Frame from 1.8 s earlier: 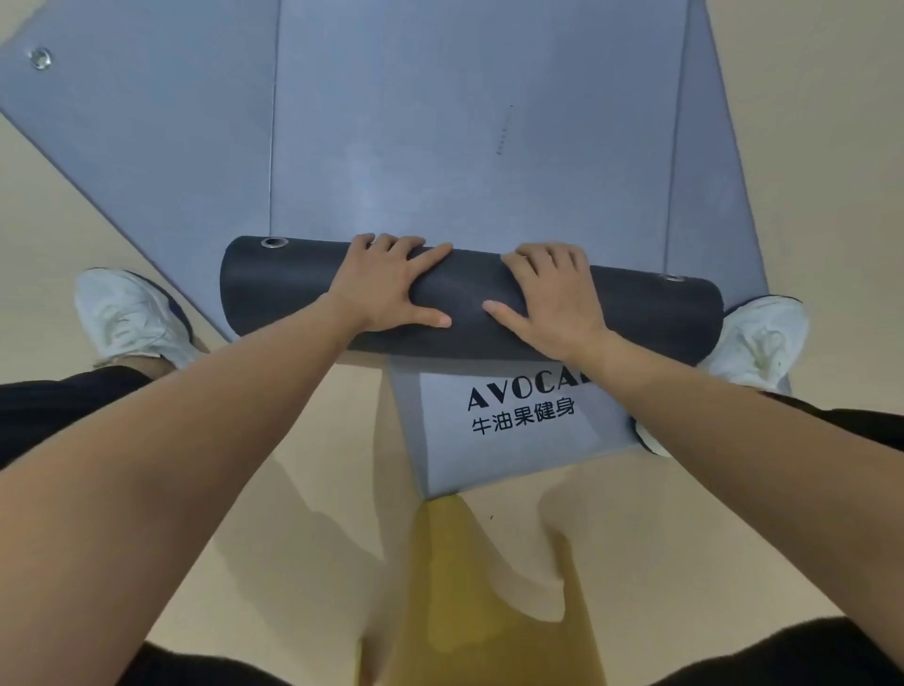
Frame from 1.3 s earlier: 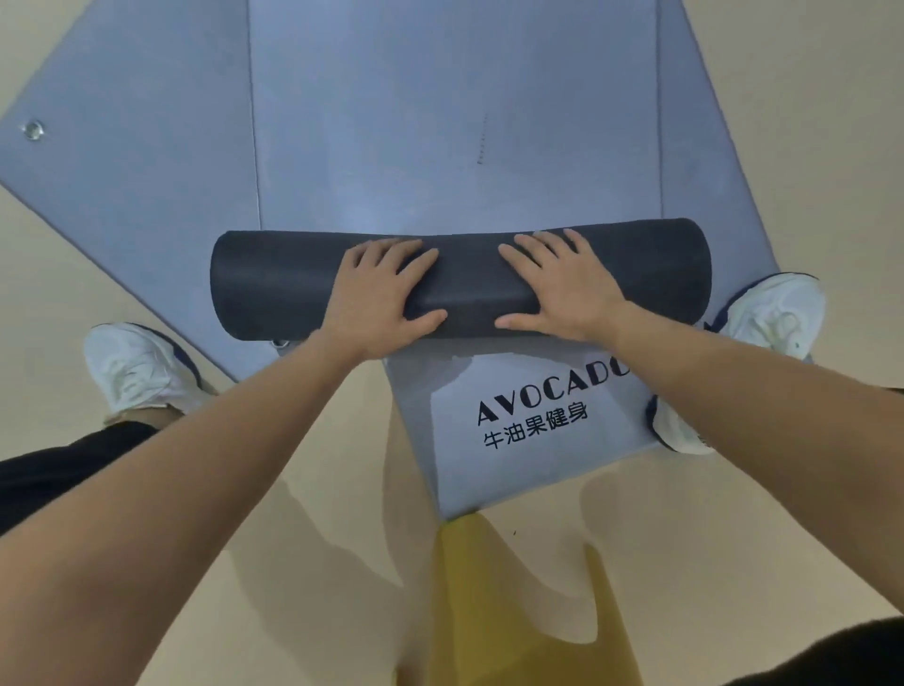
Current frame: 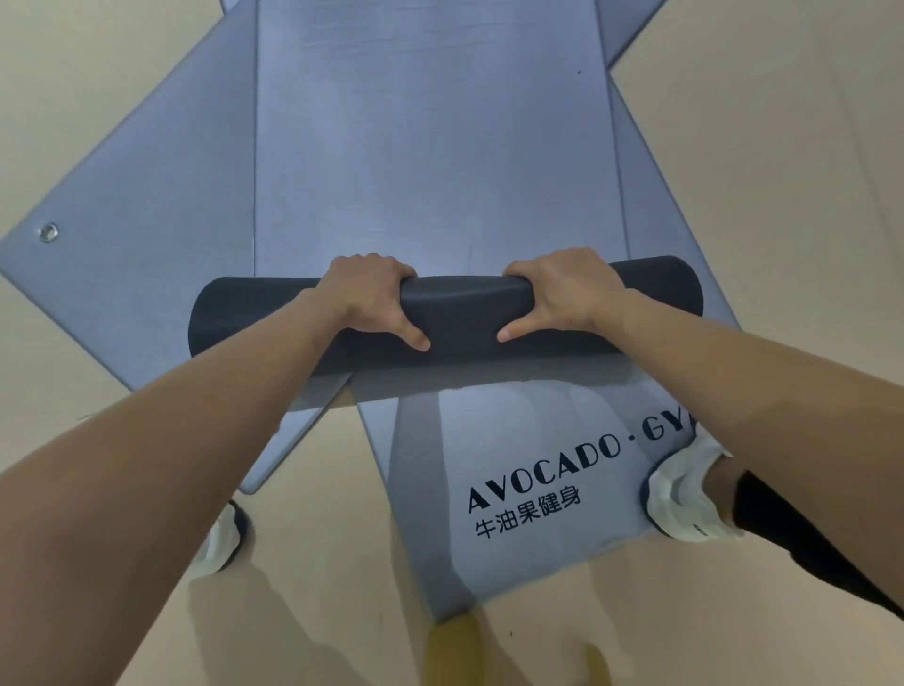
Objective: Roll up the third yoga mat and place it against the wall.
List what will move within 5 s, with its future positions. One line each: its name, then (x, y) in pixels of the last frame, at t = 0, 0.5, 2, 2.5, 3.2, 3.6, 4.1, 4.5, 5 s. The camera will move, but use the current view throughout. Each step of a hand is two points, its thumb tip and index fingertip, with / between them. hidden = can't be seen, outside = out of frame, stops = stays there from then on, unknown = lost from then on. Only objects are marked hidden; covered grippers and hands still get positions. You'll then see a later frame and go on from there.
blue yoga mat with black underside: (452, 304) (448, 417) (437, 300) (448, 249) (432, 396) (422, 462) (420, 430) (398, 389) (365, 342)
left hand: (433, 343)/(412, 296) (422, 462)/(409, 377) (444, 382)/(420, 281) (440, 301)/(424, 215) (435, 436)/(413, 380) (417, 505)/(392, 421) (438, 492)/(401, 393) (400, 404)/(373, 327) (408, 397)/(348, 305)
right hand: (494, 337)/(509, 286) (493, 430)/(505, 398) (479, 286)/(493, 247) (488, 301)/(502, 215) (484, 414)/(480, 365) (469, 454)/(472, 419) (455, 395)/(460, 342) (487, 426)/(456, 342) (445, 305)/(463, 246)

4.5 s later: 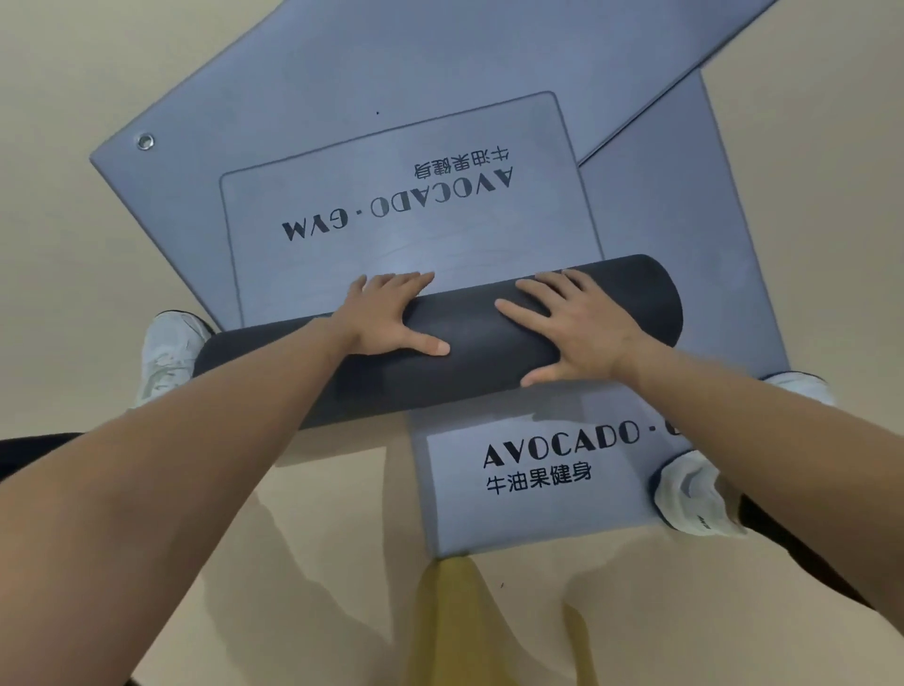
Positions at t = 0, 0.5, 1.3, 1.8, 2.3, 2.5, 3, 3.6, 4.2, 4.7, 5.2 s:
blue yoga mat with black underside: (445, 332) (423, 283) (405, 230) (410, 260) (418, 240) (424, 224) (439, 259) (472, 233) (530, 188) (521, 188) (491, 205)
left hand: (447, 343)/(430, 274) (454, 340)/(414, 247) (454, 289)/(433, 178) (412, 333)/(440, 234) (430, 291)/(459, 194) (436, 258)/(431, 196) (500, 386)/(523, 299) (580, 305)/(590, 244) (593, 310)/(614, 244) (619, 350)/(619, 273) (613, 376)/(522, 243)
right hand: (522, 380)/(506, 299) (505, 260)/(531, 210) (508, 203)/(522, 155) (522, 282)/(539, 252) (570, 339)/(627, 279) (585, 303)/(632, 255) (601, 330)/(620, 324) (611, 375)/(658, 316) (692, 298)/(746, 274) (653, 307)/(720, 281) (601, 332)/(677, 258)

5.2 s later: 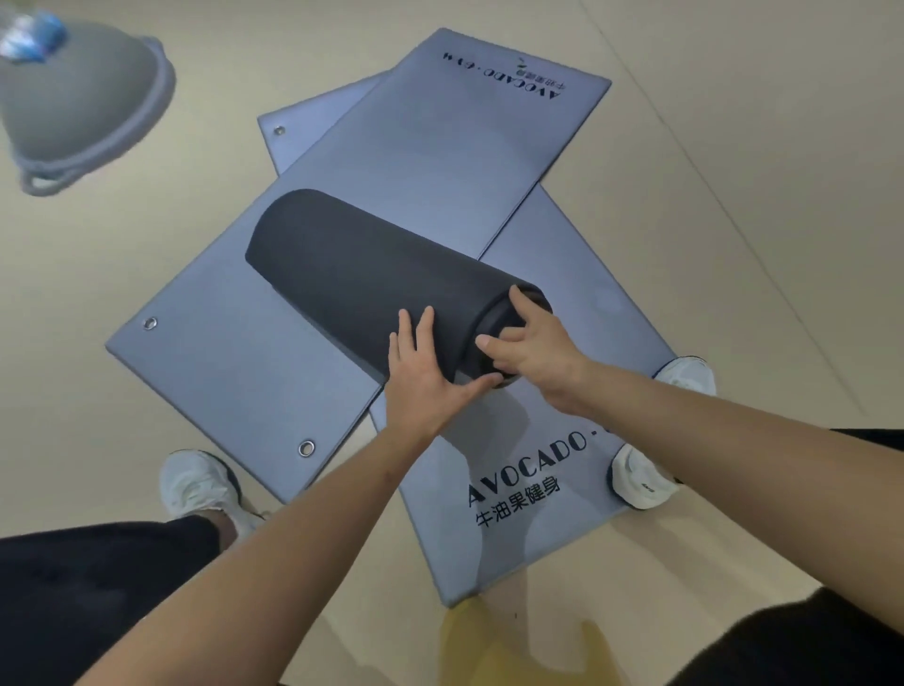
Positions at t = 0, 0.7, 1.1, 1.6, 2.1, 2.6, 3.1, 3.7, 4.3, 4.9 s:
blue yoga mat with black underside: (395, 290) (286, 297) (256, 282) (212, 322) outside outside hidden hidden hidden hidden
left hand: (501, 371)/(424, 308) (300, 309)/(270, 270) (211, 258)/(232, 264) (224, 347)/(166, 261) (92, 93)/(101, 83) outside unknown
right hand: (481, 344)/(520, 293) (381, 327)/(403, 248) (371, 270)/(323, 191) (326, 235)/(317, 204) (208, 4)/outside outside unknown

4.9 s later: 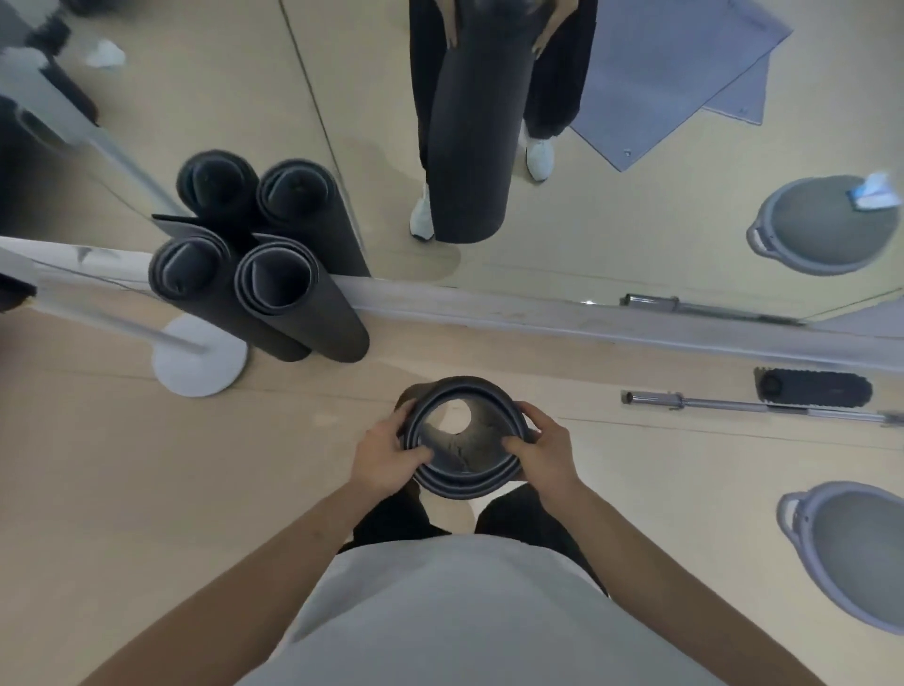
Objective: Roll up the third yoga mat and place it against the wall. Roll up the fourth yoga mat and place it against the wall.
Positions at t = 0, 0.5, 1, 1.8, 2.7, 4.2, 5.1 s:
blue yoga mat with black underside: (463, 436) (404, 310) (383, 282) (373, 286) (386, 308) hidden hidden
left hand: (429, 453)/(419, 402) (381, 334)/(386, 306) (363, 282)/(369, 269) (351, 318)/(342, 320) (410, 417)/(416, 411) outside (552, 675)/(564, 685)
right hand: (508, 448)/(507, 408) (443, 341)/(446, 315) (415, 312)/(425, 297) (413, 304)/(426, 295) (479, 442)/(482, 431) outside (542, 685)/outside

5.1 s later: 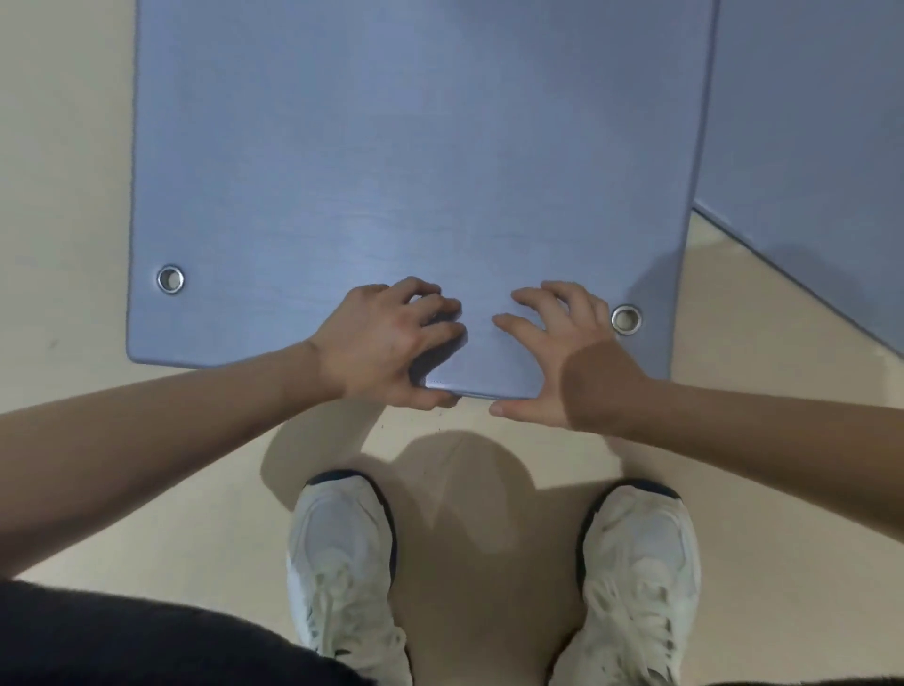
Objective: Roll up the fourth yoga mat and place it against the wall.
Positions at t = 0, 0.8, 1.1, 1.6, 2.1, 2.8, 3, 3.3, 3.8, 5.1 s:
blue yoga mat with black underside: (417, 156) (437, 13) outside (438, 54) (457, 115) (473, 251) (465, 257) (465, 247) (480, 221) (464, 107)
left hand: (453, 393)/(453, 329) (373, 250)/(392, 216) (350, 260)/(346, 140) (376, 220)/(372, 101) (390, 248)/(392, 203) (439, 332)/(436, 269) (434, 366)/(437, 285) (442, 338)/(446, 232) (443, 248)/(460, 172) (420, 130)/outside
right hand: (493, 407)/(505, 326) (536, 195)/(570, 225) (556, 91)/(591, 135) (480, 218)/(508, 123) (505, 270)/(542, 212) (549, 330)/(594, 316) (546, 298)/(588, 291) (549, 253)/(578, 187) (544, 330)/(571, 215) (523, 160)/(569, 5)

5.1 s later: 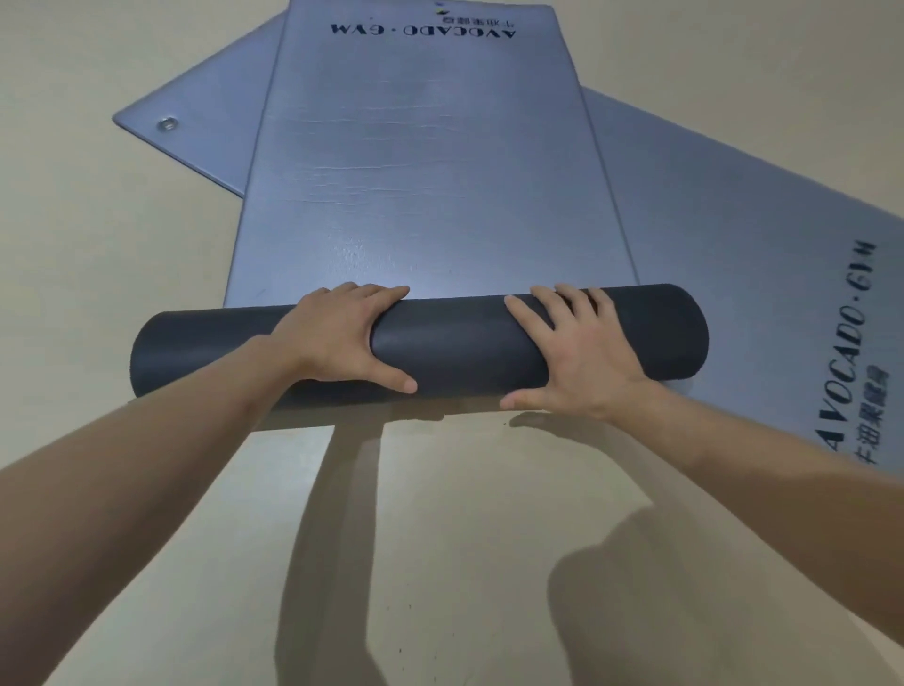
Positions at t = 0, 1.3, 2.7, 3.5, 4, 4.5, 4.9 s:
blue yoga mat with black underside: (431, 332) (444, 605) (433, 501) (437, 413) (453, 352) (450, 309) (454, 288)
left hand: (421, 381)/(407, 287) (406, 660)/(365, 585) (473, 449)/(443, 440) (448, 411)/(432, 356) (444, 366)/(425, 323) (455, 373)/(435, 264) (453, 344)/(432, 260)
right hand: (500, 398)/(518, 300) (531, 615)/(525, 558) (520, 545)/(536, 449) (528, 416)/(532, 373) (518, 362)/(520, 312) (496, 337)/(516, 269) (498, 329)/(510, 253)

